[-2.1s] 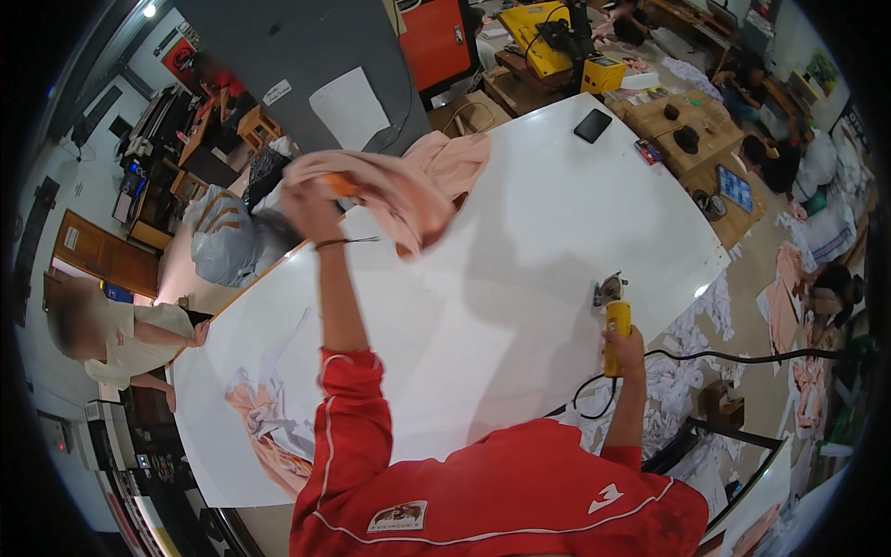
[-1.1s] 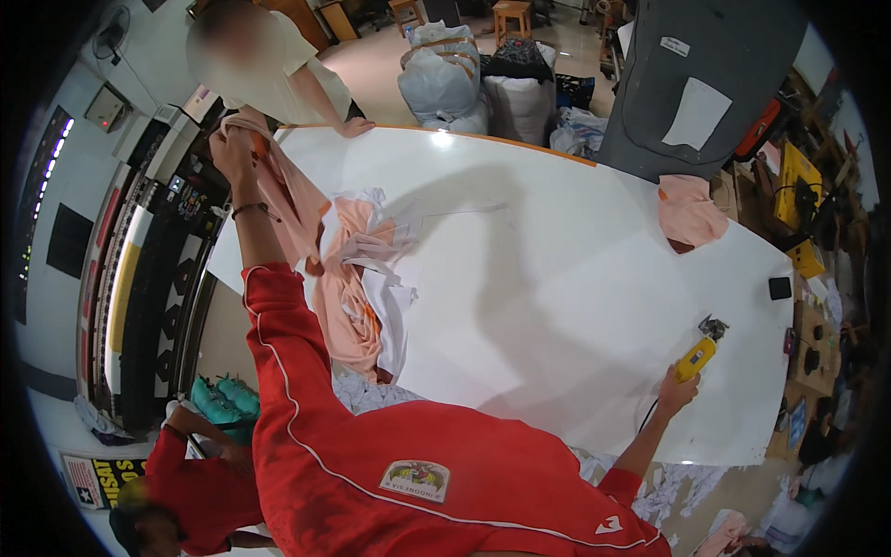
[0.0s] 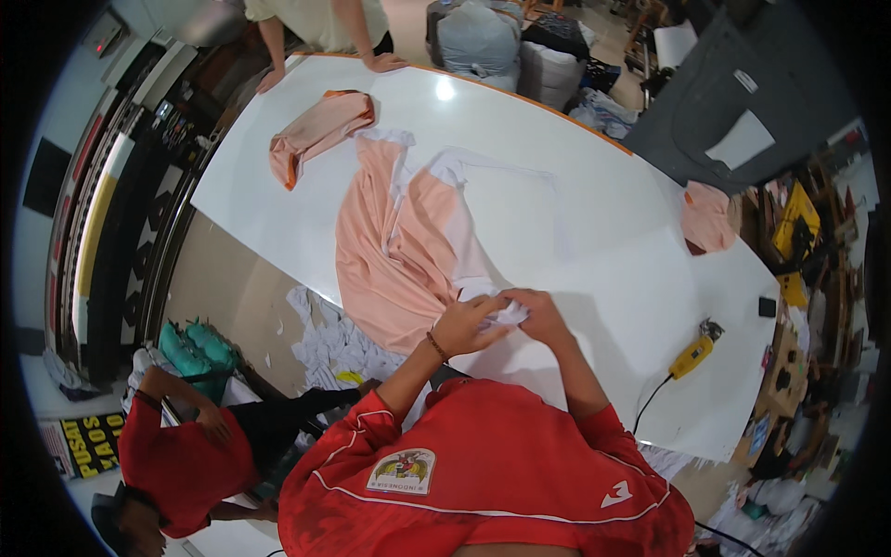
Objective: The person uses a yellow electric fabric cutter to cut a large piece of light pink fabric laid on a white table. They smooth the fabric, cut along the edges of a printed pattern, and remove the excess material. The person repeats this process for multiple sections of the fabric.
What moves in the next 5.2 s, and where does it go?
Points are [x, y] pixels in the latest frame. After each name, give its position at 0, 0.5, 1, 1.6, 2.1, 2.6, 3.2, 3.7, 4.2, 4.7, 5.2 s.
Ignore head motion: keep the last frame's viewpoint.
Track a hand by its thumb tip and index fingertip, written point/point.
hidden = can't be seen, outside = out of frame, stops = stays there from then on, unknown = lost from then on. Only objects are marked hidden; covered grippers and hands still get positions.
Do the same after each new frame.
yellow electric fabric cutter: [693, 354] [693, 354] [693, 354] [693, 354] [693, 354] [692, 344] [697, 351] [635, 373] [631, 401] [576, 437] [571, 430]
peach shirt-front fabric with logos: [401, 251] [663, 305] [649, 241] [697, 88] [526, 195] [455, 227] [471, 230] [469, 239] [468, 254] [481, 258] [478, 260]
left hand: [502, 328]/[501, 311] [345, 139]/[327, 120] [343, 48]/[337, 28] outside [305, 238]/[305, 232] [347, 300]/[328, 290] [423, 301]/[387, 273] [433, 329]/[389, 285] [442, 352]/[394, 311] [472, 318]/[456, 280] [474, 321]/[459, 284]
right hand: [510, 319]/[499, 295] [797, 382]/[799, 360] [839, 270]/[836, 247] unknown

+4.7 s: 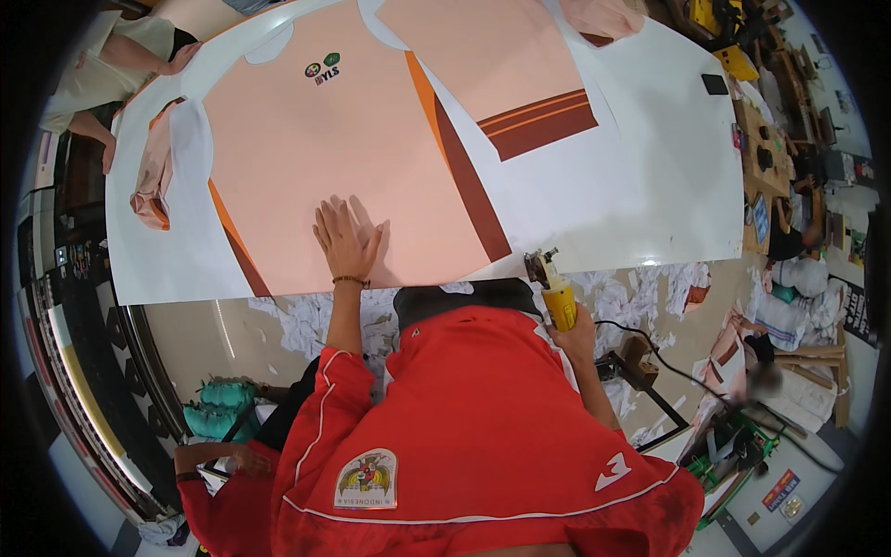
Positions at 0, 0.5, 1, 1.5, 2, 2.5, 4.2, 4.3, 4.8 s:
yellow electric fabric cutter: [555, 297] [544, 294] [538, 277] [516, 226] [483, 153] [447, 82] [406, 36] [396, 31] [370, 13]
peach shirt-front fabric with logos: [341, 167] [340, 170] [334, 167] [334, 165] [329, 162] hidden [321, 163] stops
right hand: [549, 325]/[566, 303] [541, 313]/[559, 300] [535, 296]/[555, 285] [519, 248]/[541, 239] [495, 180]/[517, 170] [462, 113]/[486, 102] [437, 61]/[441, 43] [425, 56]/[431, 40] [391, 35]/[418, 24]

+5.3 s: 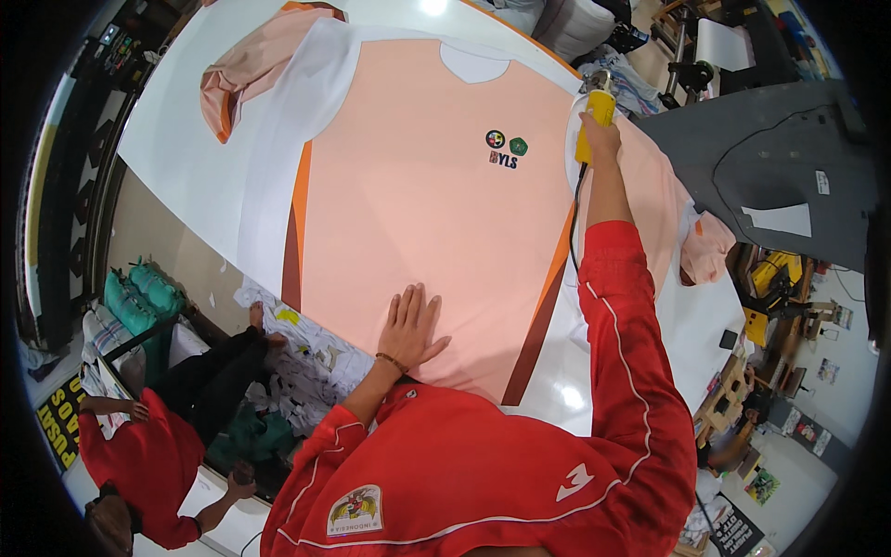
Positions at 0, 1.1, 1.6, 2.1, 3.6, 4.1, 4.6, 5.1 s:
yellow electric fabric cutter: [599, 107] [602, 433] [638, 362] [659, 381] [556, 430] [563, 416] [574, 399] [597, 357]
peach shirt-front fabric with logos: [432, 216] [480, 231] [528, 311] [498, 261] [483, 298] [481, 303] [475, 294] [475, 294]
peach sleeve piece with white margins: [643, 195] [663, 370] [668, 408] [680, 443] stops
left hand: [448, 337]/[435, 298] [583, 272]/[586, 232] [473, 330]/[449, 285] [381, 211]/[392, 150] [403, 344]/[383, 296] [408, 340]/[399, 308] [335, 338]/[319, 327] [338, 370]/[327, 363]
right hand: [580, 115]/[592, 126] [594, 438]/[597, 430] [632, 367]/[634, 359] [653, 383]/[657, 376] [543, 444]/[557, 441] [550, 430]/[565, 427] [561, 413]/[576, 410] [584, 375]/[599, 370]

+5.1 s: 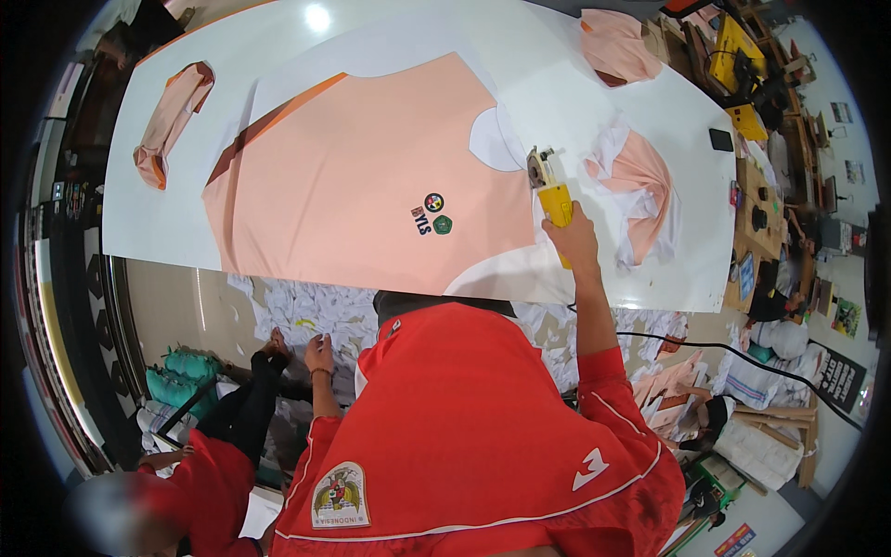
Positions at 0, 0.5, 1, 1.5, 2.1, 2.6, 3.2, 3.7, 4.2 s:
yellow electric fabric cutter: [553, 198] [569, 185] [558, 176] [565, 158] [552, 161] [526, 162] [507, 152] [547, 178] [512, 199]
peach shirt-front fabric with logos: [373, 178] [373, 178] [373, 178] [373, 178] [373, 178] [373, 178] [357, 187] [345, 184] [333, 178]
left hand: [326, 333]/[319, 333] [330, 331]/[326, 332] [348, 338]/[343, 339] [355, 343]/[351, 344] [354, 334]/[350, 336] [351, 320]/[345, 319] [414, 246]/[412, 234] [453, 222]/[449, 213] [419, 232]/[412, 230]
right hand: [547, 223]/[567, 213] [575, 209]/[584, 184] [567, 200]/[576, 169] [582, 176]/[570, 149] [570, 179]/[560, 151] [544, 185]/[542, 153] [519, 180]/[526, 152] [553, 208]/[562, 178] [509, 226]/[530, 211]

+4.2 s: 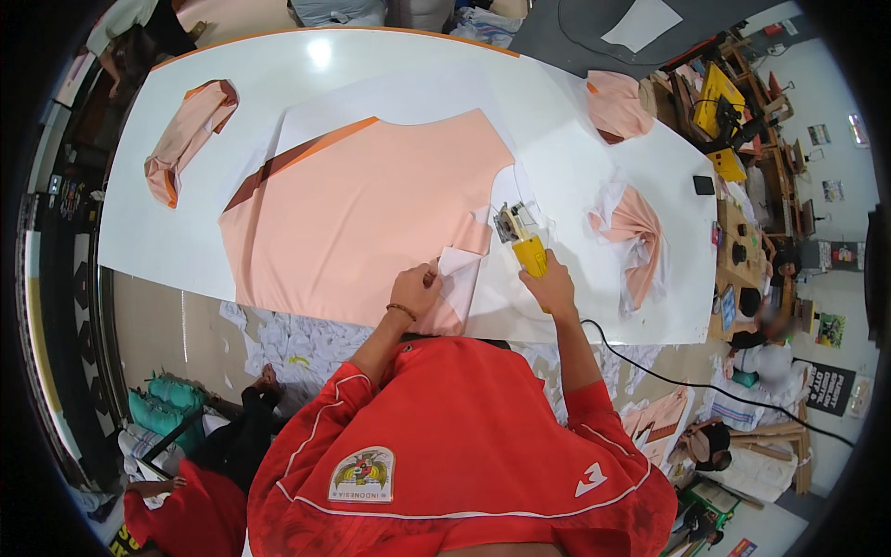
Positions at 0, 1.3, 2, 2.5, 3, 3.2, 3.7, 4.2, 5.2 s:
yellow electric fabric cutter: [526, 249] [522, 193] [531, 192] [543, 182] [547, 269] [537, 258] [524, 220] [507, 155] [586, 173]
white fabric offcut: hidden hidden hidden hidden [495, 291] [495, 291] [495, 291] [495, 291] [536, 305]
left hand: [441, 278]/[433, 276] [447, 286]/[441, 281] [447, 287]/[440, 282] [428, 292]/[414, 291] [414, 289]/[397, 292] [423, 282]/[408, 283] [421, 281]/[408, 284] [420, 280]/[408, 284] [503, 313]/[511, 308]
right hand: [524, 275]/[541, 261] [506, 205]/[527, 216] [516, 206]/[540, 213] [529, 190]/[538, 193] [545, 290]/[561, 279] [533, 282]/[551, 269] [522, 246]/[541, 234] [504, 181]/[524, 173] [585, 184]/[593, 188]

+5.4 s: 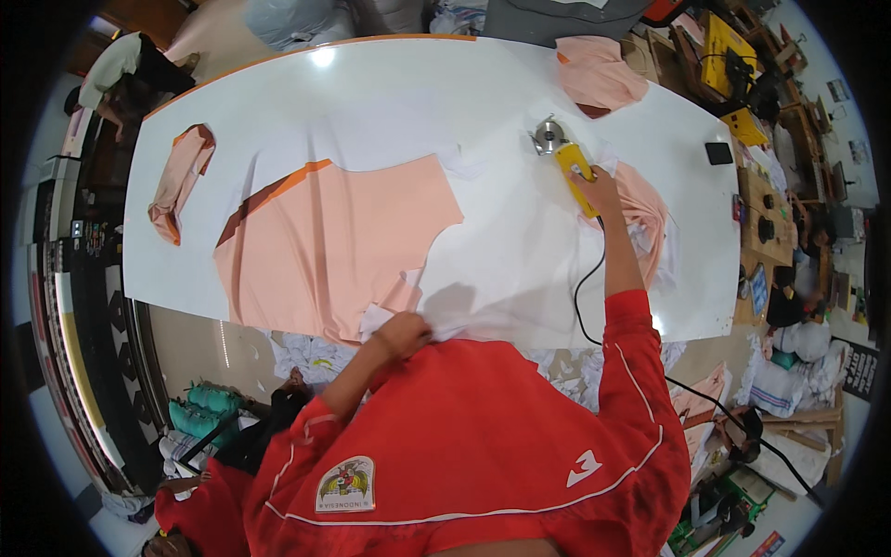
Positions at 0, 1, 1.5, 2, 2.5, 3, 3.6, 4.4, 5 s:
yellow electric fabric cutter: [571, 160] [569, 189] [569, 189] [569, 189] [569, 189] [569, 161] [528, 251] [538, 338] [513, 345]
peach shirt-front fabric with logos: [334, 244] [394, 303] [382, 186] [309, 82] [348, 166] [338, 175] [337, 180] [356, 208] [353, 206]
left hand: [421, 344]/[419, 343] [273, 308]/[262, 292] [209, 132]/[208, 110] [117, 254]/[122, 237] [280, 302]/[285, 295] [310, 289]/[297, 276] [347, 306]/[310, 290] [353, 321]/[341, 324] [361, 316]/[350, 313]
right hand: [568, 175]/[585, 173] [506, 254]/[509, 249] [518, 56]/[497, 44] [600, 101]/[595, 60] [497, 249]/[489, 240] [560, 169]/[584, 153] [526, 257]/[545, 247] [539, 351]/[560, 321] [526, 361]/[540, 329]

